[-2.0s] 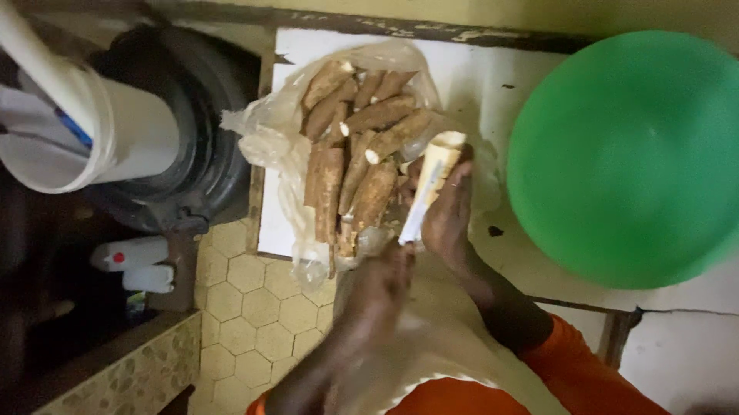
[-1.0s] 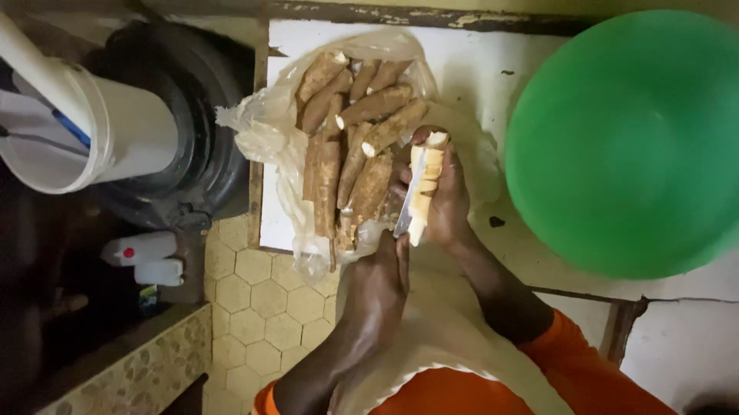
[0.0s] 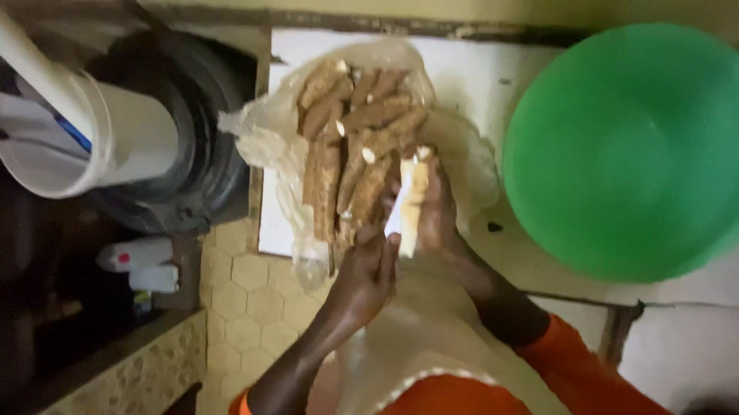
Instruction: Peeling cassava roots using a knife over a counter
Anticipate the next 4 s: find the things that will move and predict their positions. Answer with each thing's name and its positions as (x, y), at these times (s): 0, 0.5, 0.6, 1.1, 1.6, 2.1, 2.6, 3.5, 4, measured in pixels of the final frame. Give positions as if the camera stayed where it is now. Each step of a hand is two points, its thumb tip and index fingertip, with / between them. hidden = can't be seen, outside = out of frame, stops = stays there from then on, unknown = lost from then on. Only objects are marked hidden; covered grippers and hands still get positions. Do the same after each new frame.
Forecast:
kitchen knife: (396, 216) (396, 207) (396, 212) (400, 213) (368, 194) (344, 194) (337, 196) (343, 196) (374, 216)
partly peeled cassava root: (413, 201) (416, 184) (416, 190) (419, 193) (400, 196) (380, 210) (366, 208) (370, 224) (388, 217)
left hand: (399, 234)/(403, 265) (400, 240)/(385, 241) (398, 241)/(384, 241) (399, 237)/(390, 230) (394, 204)/(394, 205) (388, 212)/(374, 221) (368, 209)/(362, 207) (368, 220)/(363, 210) (394, 231)/(379, 208)
right hand: (433, 158)/(414, 172) (439, 152)/(411, 153) (439, 155)/(416, 155) (446, 157)/(410, 160) (425, 154)/(396, 163) (390, 194)/(373, 181) (379, 215)/(370, 192) (387, 226)/(372, 209) (394, 201)/(387, 232)

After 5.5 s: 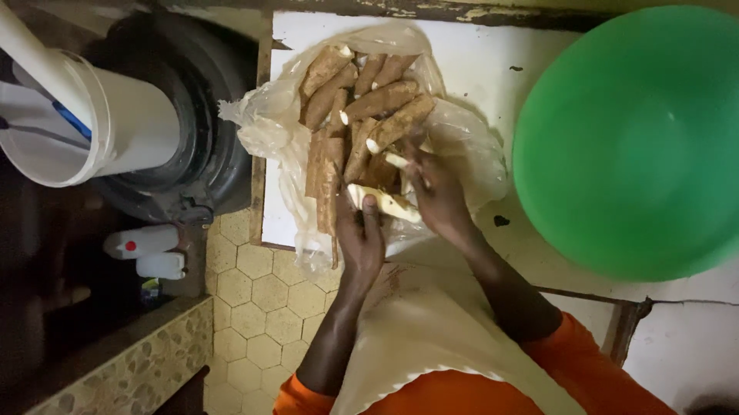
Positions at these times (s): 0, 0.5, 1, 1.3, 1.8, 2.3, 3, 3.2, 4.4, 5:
kitchen knife: hidden (369, 208) (315, 195) (309, 190) (347, 201) (369, 224) (400, 215) (398, 213) (395, 204) (407, 203)
partly peeled cassava root: (385, 203) (381, 201) (369, 191) (380, 192) (405, 190) (422, 187) (419, 204) (412, 213) (410, 190) (422, 181)
left hand: (372, 195)/(366, 184) (390, 199)/(373, 189) (341, 194)/(343, 180) (340, 201)/(346, 184) (361, 203)/(385, 212) (375, 268)/(392, 265) (389, 277)/(382, 233) (388, 271)/(386, 229) (390, 225)/(389, 228) (402, 232)/(409, 241)
right hand: (404, 165)/(403, 144) (401, 188)/(387, 194) (411, 182)/(397, 194) (399, 195)/(402, 175) (432, 157)/(414, 142) (446, 163)/(409, 149) (442, 182)/(392, 142) (425, 204)/(393, 182) (420, 185)/(401, 191) (436, 161)/(396, 170)

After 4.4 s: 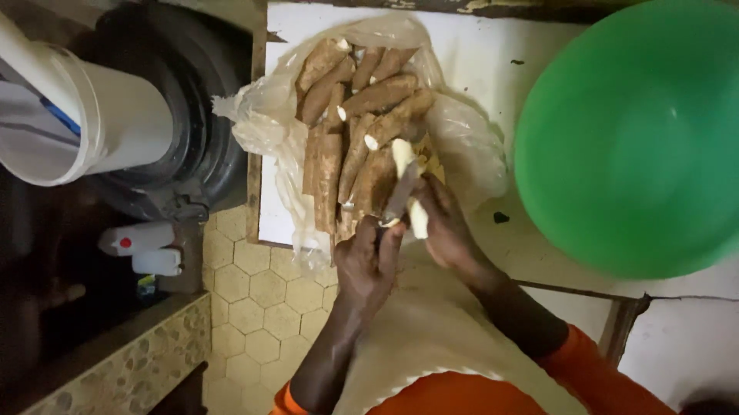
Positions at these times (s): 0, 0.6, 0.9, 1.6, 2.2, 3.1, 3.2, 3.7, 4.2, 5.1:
kitchen knife: (396, 204) (408, 203) (402, 200) (400, 199) (403, 206) (408, 213) stops
partly peeled cassava root: (411, 189) (424, 181) (422, 187) (412, 198) (414, 185) (420, 179) (420, 177) (419, 174) (436, 182) (430, 189)
left hand: (390, 225)/(390, 228) (404, 233)/(410, 242) (398, 232)/(410, 239) (393, 225)/(403, 242) (401, 235)/(404, 248) (407, 243)/(411, 244) (410, 241)/(414, 242) (409, 242)/(410, 247) (419, 242)/(417, 252) (416, 238)/(411, 234)
right hand: (421, 184)/(402, 190) (439, 161)/(397, 169) (436, 164)/(399, 164) (425, 189)/(403, 185) (430, 176)/(414, 188) (440, 180)/(408, 174) (442, 179)/(413, 164) (441, 170)/(411, 176) (467, 165)/(425, 154) (442, 174)/(421, 161)

